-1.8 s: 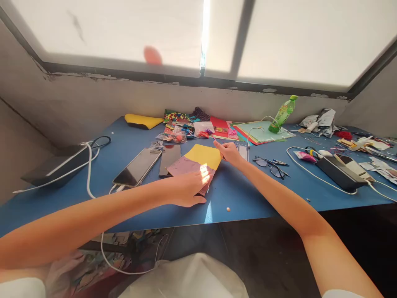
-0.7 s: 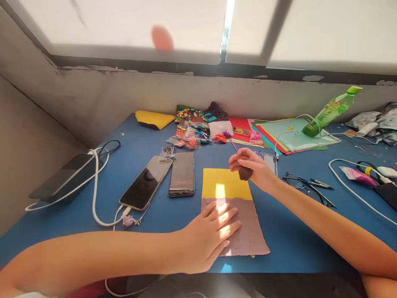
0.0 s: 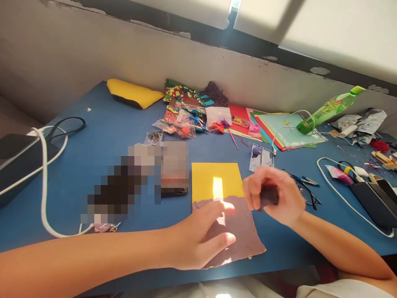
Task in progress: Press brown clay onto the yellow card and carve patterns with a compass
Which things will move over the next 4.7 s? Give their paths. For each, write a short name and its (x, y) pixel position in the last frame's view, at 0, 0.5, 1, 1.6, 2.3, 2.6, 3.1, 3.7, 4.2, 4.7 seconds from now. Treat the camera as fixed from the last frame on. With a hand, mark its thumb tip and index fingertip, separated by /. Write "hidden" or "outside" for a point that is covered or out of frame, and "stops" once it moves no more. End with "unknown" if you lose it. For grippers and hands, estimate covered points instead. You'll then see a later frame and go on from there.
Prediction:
main piece of brown clay: (268, 196) (222, 232) (220, 216) hidden hidden (230, 241) (232, 231) (217, 224) (215, 223) (212, 223)
spare lump of brown clay: hidden hidden hidden hidden hidden hidden hidden (303, 166) (267, 160) (268, 188)
left hand: (230, 235)/(237, 216) (237, 230)/(218, 245) (243, 224)/(229, 220) (238, 222)/(225, 234) (241, 234)/(223, 250) (246, 236)/(222, 254) (240, 222)/(224, 241) (230, 209)/(218, 237) (232, 208)/(193, 229) (235, 202)/(222, 222)
right hand: (267, 169)/(261, 194) (209, 274)/(220, 227) (219, 228)/(221, 207) (222, 220)/(227, 222) (226, 243)/(216, 217) (226, 254)/(221, 216) (234, 235)/(230, 224) (300, 156)/(295, 154) (268, 150)/(267, 151) (291, 178)/(256, 172)

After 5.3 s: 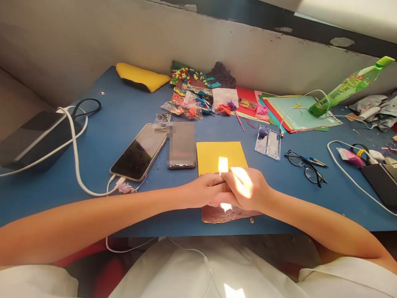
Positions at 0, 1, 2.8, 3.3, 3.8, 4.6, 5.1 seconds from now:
main piece of brown clay: hidden (212, 188) (214, 118) (214, 113) (220, 114) (221, 145) (226, 156)
left hand: (239, 193)/(222, 197) (235, 169)/(221, 193) (203, 99)/(215, 84) (193, 95)/(220, 90) (229, 101)/(240, 102) (206, 178)/(207, 169) (213, 217)/(218, 193)
right hand: (210, 194)/(227, 188) (274, 136)/(280, 126) (209, 112)/(196, 89) (217, 105)/(187, 102) unknown

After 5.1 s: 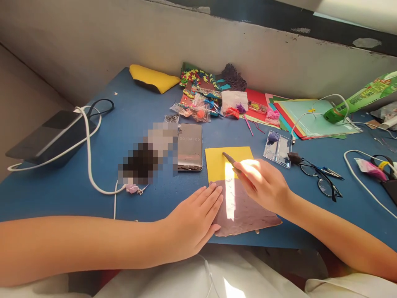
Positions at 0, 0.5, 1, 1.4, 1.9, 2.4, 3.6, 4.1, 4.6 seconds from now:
main piece of brown clay: (233, 163) (221, 175) (215, 181) (215, 180) (219, 184) (220, 183) hidden (231, 147) (210, 158)
left hand: (217, 224)/(223, 199) (215, 193)/(212, 209) (224, 186)/(223, 188) (223, 182)/(219, 188) (218, 189)/(218, 194) (226, 194)/(222, 201) (225, 121)/(230, 91) (229, 124)/(259, 115) (215, 145)/(224, 153)
right hand: (241, 172)/(227, 172) (232, 195)/(216, 194) (230, 193)/(215, 184) (223, 188)/(223, 188) (225, 183)/(226, 187) (220, 182)/(212, 180) (249, 108)/(238, 77) (254, 101)/(247, 64) (213, 162)/(227, 165)

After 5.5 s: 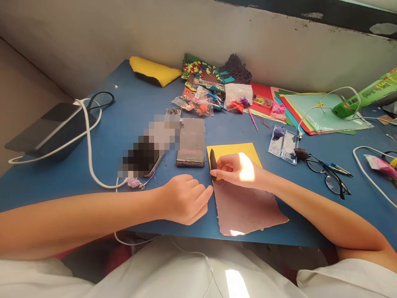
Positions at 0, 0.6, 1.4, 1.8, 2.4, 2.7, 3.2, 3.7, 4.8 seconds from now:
yellow card partly covered with mauve clay: (242, 187) (242, 187) (241, 204) (239, 200) stops
main piece of brown clay: (213, 164) (213, 165) (219, 171) (218, 163) (218, 159) (218, 160) (218, 163) (218, 159) (217, 167)
left hand: (206, 196)/(209, 197) (209, 189)/(215, 181) (213, 193)/(217, 183) (210, 190)/(222, 179) (211, 189)/(223, 173) (212, 190)/(222, 173) (214, 193)/(221, 174) (212, 191)/(222, 173) (208, 188)/(215, 180)
right hand: (211, 173)/(222, 178) (223, 155)/(222, 154) (228, 172)/(216, 162) (229, 166)/(217, 154) (233, 164)/(217, 155) (231, 164)/(216, 158) (230, 167)/(215, 160) (231, 169)/(214, 160) (224, 174)/(214, 167)

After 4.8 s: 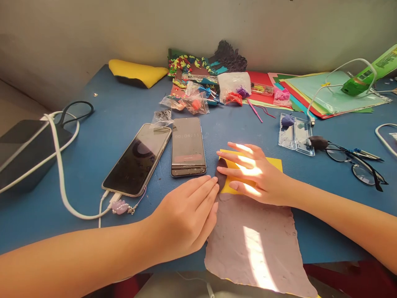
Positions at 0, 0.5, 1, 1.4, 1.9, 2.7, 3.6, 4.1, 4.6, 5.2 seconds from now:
main piece of brown clay: (221, 173) (221, 176) (222, 175) (222, 175) (223, 174) (226, 185) (227, 183) (227, 184) (230, 183) (233, 188)
left hand: (214, 205)/(222, 192) (213, 202)/(220, 188) (214, 202)/(221, 188) (212, 202)/(219, 187) (214, 207)/(228, 187) (222, 215)/(217, 184) (239, 231)/(225, 180) (240, 228)/(225, 181) (246, 229)/(229, 175) (250, 236)/(232, 175)
right hand: (232, 182)/(217, 173) (233, 191)/(217, 177) (240, 199)/(216, 185) (239, 199)/(220, 194) (238, 190)/(224, 184) (238, 188)/(224, 179) (233, 181)/(220, 161) (233, 177)/(219, 162) (236, 174)/(218, 165) (254, 176)/(233, 174)

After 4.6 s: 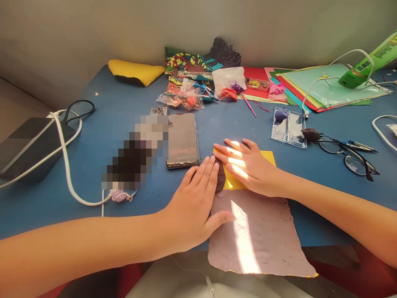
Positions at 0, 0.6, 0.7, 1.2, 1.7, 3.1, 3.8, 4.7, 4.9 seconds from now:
left hand: (233, 214)/(220, 166) (237, 221)/(224, 166) (235, 218)/(223, 166) (214, 191)/(222, 169) (214, 188)/(222, 169) (213, 206)/(219, 188) (198, 191)/(213, 182) (216, 207)/(225, 180) (216, 210)/(226, 179)
right hand: (226, 165)/(211, 157) (241, 165)/(223, 165) (242, 178)/(229, 180) (234, 184)/(221, 183) (238, 189)/(220, 191) (241, 189)/(234, 199) (234, 194)/(216, 188) (239, 179)/(234, 189) (241, 178)/(230, 183)

